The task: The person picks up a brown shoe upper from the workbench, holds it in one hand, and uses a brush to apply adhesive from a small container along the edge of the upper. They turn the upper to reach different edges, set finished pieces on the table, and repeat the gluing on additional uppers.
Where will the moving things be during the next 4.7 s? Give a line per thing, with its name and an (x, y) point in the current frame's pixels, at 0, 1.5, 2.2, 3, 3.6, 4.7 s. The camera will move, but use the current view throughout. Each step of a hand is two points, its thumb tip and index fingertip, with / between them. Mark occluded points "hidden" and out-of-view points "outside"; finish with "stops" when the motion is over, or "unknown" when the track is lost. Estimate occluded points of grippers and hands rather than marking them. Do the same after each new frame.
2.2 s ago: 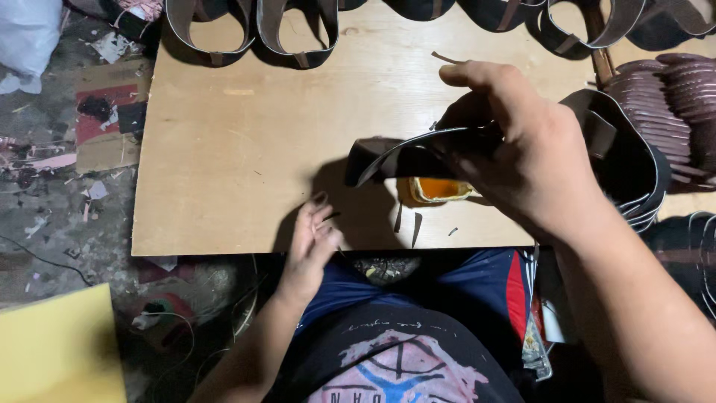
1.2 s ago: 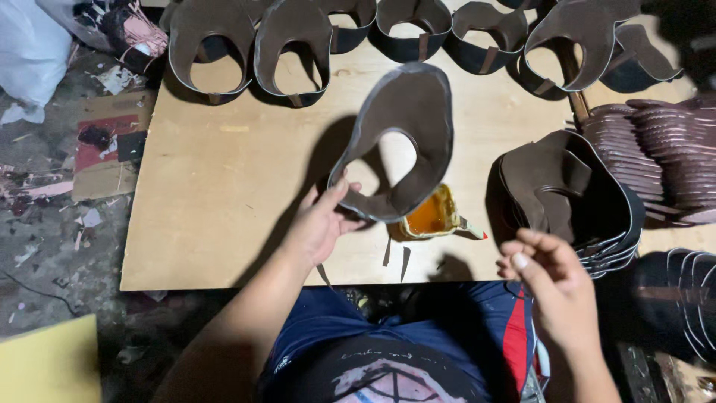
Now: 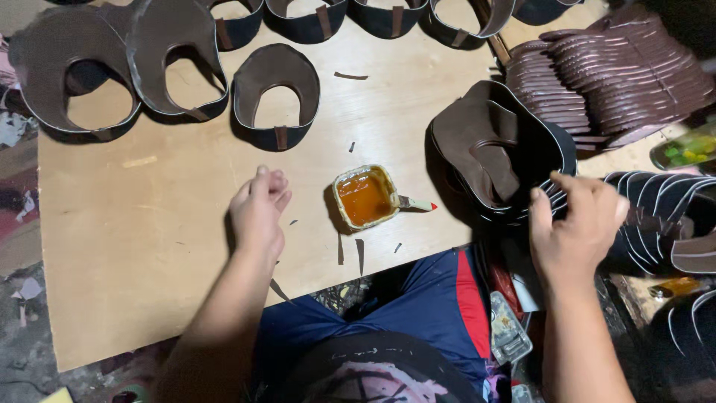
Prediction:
brown and black shoe upper: (496, 146) (596, 132) (355, 207) (347, 253) (295, 269) (286, 260)
cream glue brush with red tip: (414, 204) (414, 204) (414, 204) (414, 204) (421, 188) (392, 192)
left hand: (263, 167)/(275, 178) (321, 283)/(316, 264) (317, 269)/(330, 270) (342, 326)/(348, 301) (304, 301)/(310, 270) (282, 285)/(299, 284)
right hand: (539, 197)/(553, 186) (660, 87)/(643, 96) (417, 198)/(410, 201) (353, 280)/(348, 264) (430, 178)/(423, 197) (392, 200)/(394, 190)

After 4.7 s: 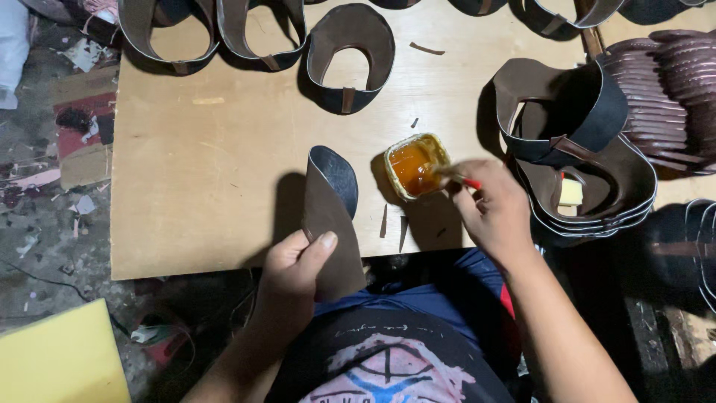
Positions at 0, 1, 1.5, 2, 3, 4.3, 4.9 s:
brown and black shoe upper: (332, 222) (373, 216) (378, 218) (366, 216) (356, 214) (349, 249) (350, 246)
cream glue brush with red tip: (453, 177) (468, 221) (477, 228) (464, 250) (466, 269) (471, 268) (454, 289)
left hand: (326, 244)/(341, 247) (372, 250)/(387, 238) (380, 255)/(392, 246) (371, 247)/(385, 221) (375, 263)/(379, 221) (350, 241)/(363, 215) (351, 237)/(361, 218)
right hand: (450, 185)/(455, 175) (434, 235)/(440, 217) (435, 230)/(443, 212) (431, 261)/(433, 246) (424, 271)/(434, 261) (429, 268)/(436, 254) (410, 288)/(415, 283)

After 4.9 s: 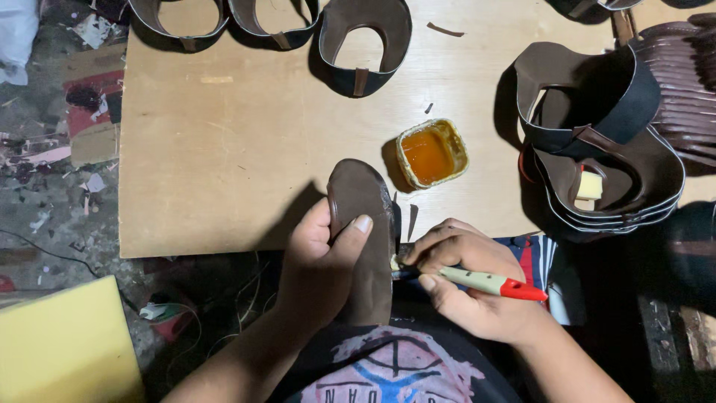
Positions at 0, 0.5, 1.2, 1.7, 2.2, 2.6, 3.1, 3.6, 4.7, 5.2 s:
brown and black shoe upper: (365, 233) (353, 217) (356, 218) (350, 217) (336, 204) (306, 184) (349, 207) (367, 202) (344, 197) (350, 216)
cream glue brush with red tip: (472, 280) (465, 265) (463, 262) (453, 268) (473, 233) (444, 150) (489, 202) (475, 226) (482, 251) (476, 239)
left hand: (365, 223)/(376, 204) (363, 235)/(350, 182) (365, 240)/(355, 184) (358, 237)/(350, 185) (341, 226)/(329, 169) (329, 238)/(337, 214) (354, 238)/(363, 208) (370, 245)/(367, 218) (364, 250)/(367, 226) (370, 252)/(371, 223)
right hand: (426, 277)/(431, 273) (424, 262)/(430, 250) (420, 260)/(426, 250) (410, 268)/(411, 260) (442, 236)/(440, 221) (432, 161)/(440, 151) (468, 212)/(462, 197) (438, 226)/(440, 216) (435, 253)/(438, 242) (437, 242)/(441, 227)

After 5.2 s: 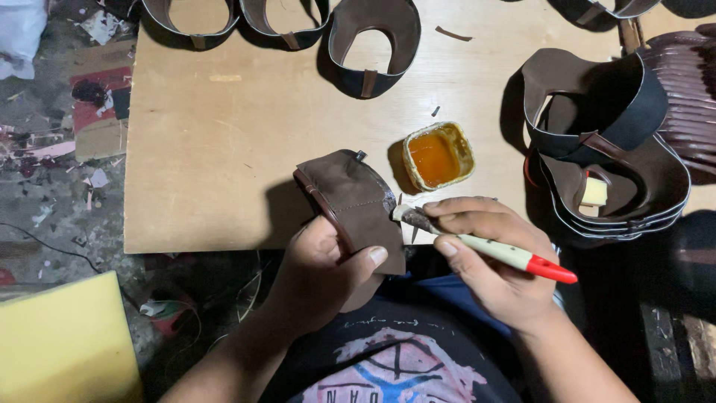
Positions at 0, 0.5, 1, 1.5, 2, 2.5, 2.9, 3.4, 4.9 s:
brown and black shoe upper: (358, 218) (356, 222) (361, 239) (371, 238) (374, 239) (374, 225) (373, 227) (346, 202) (380, 253)
cream glue brush with red tip: (484, 245) (486, 250) (456, 151) (503, 208) (507, 221) (498, 224) (494, 233) (469, 234) (473, 237)
left hand: (377, 255)/(379, 226) (364, 223)/(363, 170) (350, 212)/(362, 183) (380, 217)/(398, 207) (386, 217)/(398, 212) (383, 223)/(384, 171) (382, 224)/(379, 171) (361, 205)/(338, 168) (388, 245)/(398, 233)
right hand: (445, 247)/(449, 232) (449, 244)/(451, 231) (440, 159)/(448, 149) (475, 214)/(475, 198) (468, 215)/(474, 205) (463, 228)/(466, 218) (459, 233)/(463, 222) (438, 251)/(458, 211) (448, 236)/(439, 225)

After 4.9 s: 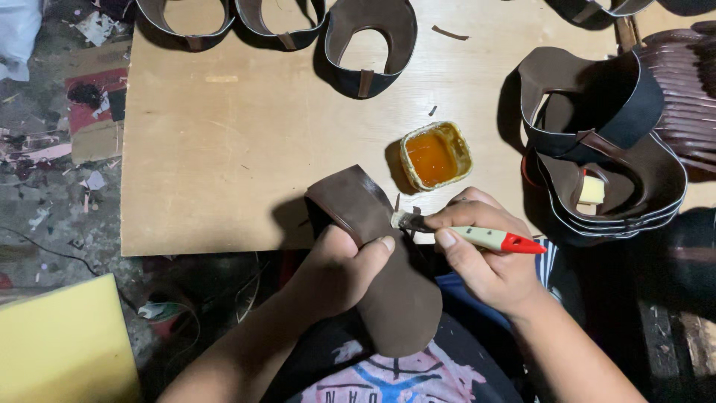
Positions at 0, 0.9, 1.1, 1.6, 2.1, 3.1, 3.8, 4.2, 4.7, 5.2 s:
brown and black shoe upper: (378, 252) (358, 233) (357, 233) (357, 226) (361, 233) (326, 207) (355, 218) (367, 226) (357, 220) (355, 219)
cream glue brush with red tip: (470, 235) (476, 236) (489, 236) (470, 231) (485, 218) (479, 163) (516, 197) (514, 205) (504, 219) (506, 234)
left hand: (386, 244)/(395, 232) (377, 243)/(386, 232) (371, 242)/(377, 229) (375, 239)/(387, 224) (373, 254)/(384, 259) (353, 231)/(368, 240) (368, 251)/(391, 239) (373, 258)/(397, 245) (367, 253)/(391, 225) (366, 256)/(392, 223)
right hand: (445, 235)/(436, 224) (452, 242)/(446, 221) (461, 233)/(456, 220) (445, 250)/(460, 215) (483, 217)/(464, 206) (463, 169)/(467, 159) (484, 203)/(479, 191) (477, 206)/(476, 195) (470, 220)/(469, 214) (468, 232)/(469, 222)

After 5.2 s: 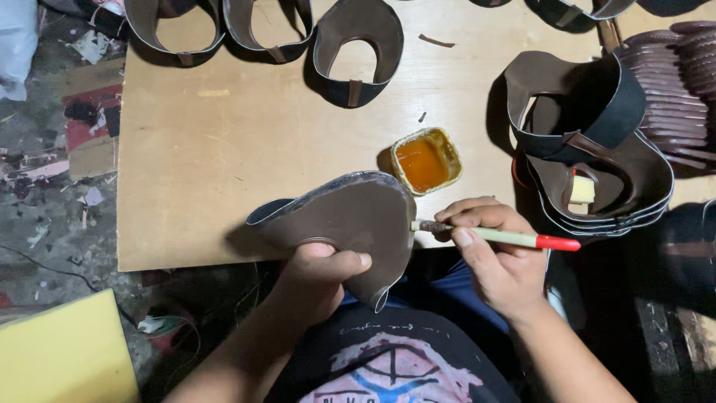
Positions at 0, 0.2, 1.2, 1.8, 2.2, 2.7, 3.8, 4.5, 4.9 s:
brown and black shoe upper: (347, 226) (358, 235) (345, 194) (339, 197) (357, 206) (334, 194) (362, 229) (444, 214) (423, 212)
cream glue brush with red tip: (496, 235) (499, 220) (480, 201) (488, 238) (496, 206) (468, 264) (470, 175) hidden hidden
left hand: (359, 262)/(384, 229) (363, 272)/(390, 231) (387, 240)/(400, 212) (384, 239)/(400, 220) (390, 265)/(408, 238) (378, 236)/(394, 218) (363, 262)/(377, 238) (318, 204)/(331, 206) (293, 206)/(373, 200)
right hand: (458, 235)/(459, 225) (463, 220)/(462, 207) (457, 206)/(459, 189) (456, 237)/(457, 229) (466, 206)/(465, 193) (439, 262)/(440, 255) (491, 171)/(472, 185) (493, 214)/(508, 138) (495, 183)/(497, 134)

